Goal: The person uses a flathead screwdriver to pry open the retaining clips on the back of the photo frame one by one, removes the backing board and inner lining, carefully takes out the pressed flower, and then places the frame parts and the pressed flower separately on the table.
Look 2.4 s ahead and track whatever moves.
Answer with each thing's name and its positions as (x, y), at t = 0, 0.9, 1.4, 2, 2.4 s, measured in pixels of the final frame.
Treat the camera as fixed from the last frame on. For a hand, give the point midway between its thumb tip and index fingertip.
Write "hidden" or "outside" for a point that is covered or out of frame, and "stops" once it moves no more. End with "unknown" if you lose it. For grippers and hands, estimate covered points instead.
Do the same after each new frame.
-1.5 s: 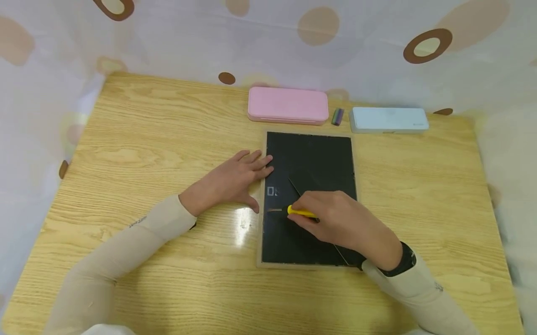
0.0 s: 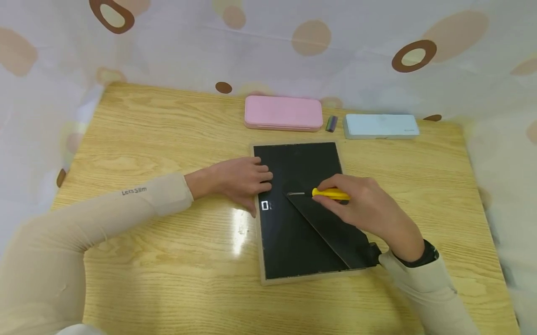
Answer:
yellow-handled flathead screwdriver: (318, 193) (326, 188) (327, 187) (334, 186) (336, 184)
left hand: (266, 200) (271, 222) (274, 242) (290, 249) (306, 248)
right hand: (324, 199) (330, 193) (328, 191) (334, 190) (339, 190)

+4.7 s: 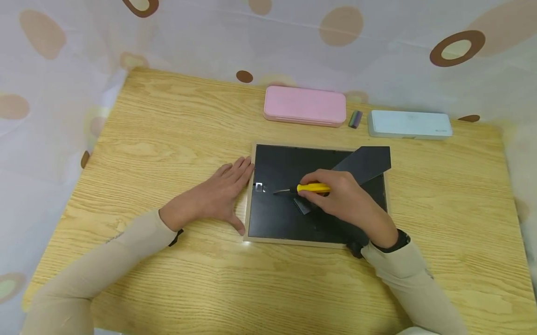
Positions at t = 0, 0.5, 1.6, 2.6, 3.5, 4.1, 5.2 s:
wooden photo frame with black backing: (319, 194) (332, 197) stops
yellow-handled flathead screwdriver: (302, 189) (303, 188) (299, 186) (300, 185) (293, 182) (288, 181) (265, 178)
left hand: (256, 198) (271, 203) (274, 200) stops
right hand: (307, 191) (309, 190) (304, 188) (304, 186) (297, 185) (289, 182) (270, 179)

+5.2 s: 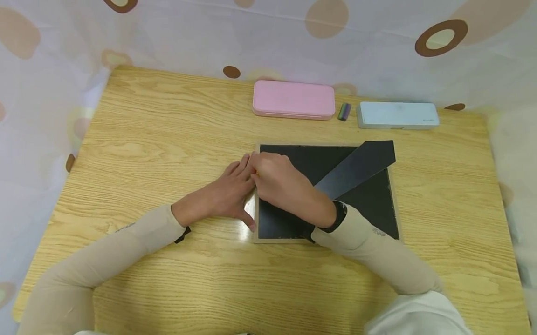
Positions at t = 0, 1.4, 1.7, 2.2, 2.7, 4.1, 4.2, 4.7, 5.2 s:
wooden photo frame with black backing: (326, 193) (326, 193) (326, 193) (326, 193) (326, 193) (330, 199) (330, 198) (331, 204) (334, 206)
yellow-handled flathead screwdriver: (256, 175) (268, 172) (276, 174) (286, 179) (290, 190) (305, 192) (305, 191) (309, 192) (314, 193)
right hand: (260, 175) (264, 174) (273, 173) (288, 180) (297, 192) (311, 193) (311, 193) (316, 193) (320, 195)

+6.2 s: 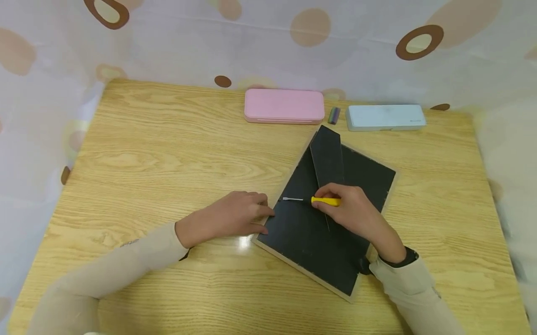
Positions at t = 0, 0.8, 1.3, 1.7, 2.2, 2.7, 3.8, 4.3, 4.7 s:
yellow-handled flathead screwdriver: (313, 200) (312, 208) (310, 208) (310, 207) (309, 207) (308, 208) (299, 197) (291, 192) (288, 188)
left hand: (276, 223) (282, 209) unknown
right hand: (320, 202) (319, 210) (316, 210) (316, 210) (315, 210) (313, 211) (302, 199) (288, 191) (281, 190)

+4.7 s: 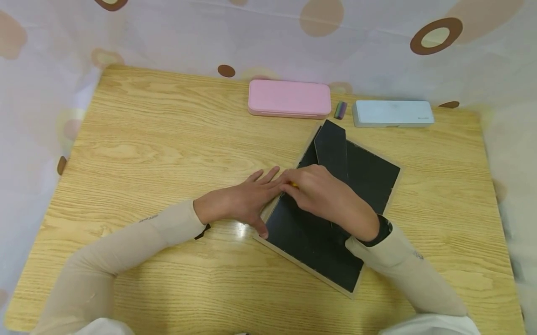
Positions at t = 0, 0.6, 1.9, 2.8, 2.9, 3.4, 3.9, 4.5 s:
yellow-handled flathead screwdriver: (293, 186) hidden (303, 187) (332, 200) (335, 202) (341, 207) stops
left hand: (286, 207) (286, 207) (285, 204) (291, 194) (292, 193) (307, 176) (308, 177) (311, 171)
right hand: (286, 188) (278, 184) (299, 184) (334, 198) (337, 199) (343, 204) stops

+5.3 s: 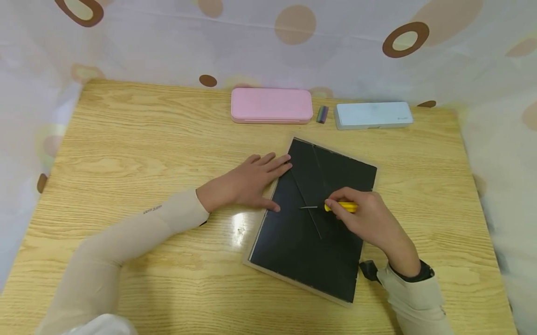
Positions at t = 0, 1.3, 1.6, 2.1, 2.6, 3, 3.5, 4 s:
wooden photo frame with black backing: (315, 216) (316, 232) stops
yellow-handled flathead screwdriver: (329, 207) (323, 214) (322, 215) (318, 214) (313, 211) (305, 206) (301, 202) (301, 202)
left hand: (291, 185) (284, 218) (278, 211) (280, 198) (280, 197) (283, 203) (284, 202) unknown
right hand: (331, 204) (326, 210) (325, 211) (320, 211) (316, 210) (310, 208) (307, 202) (306, 202)

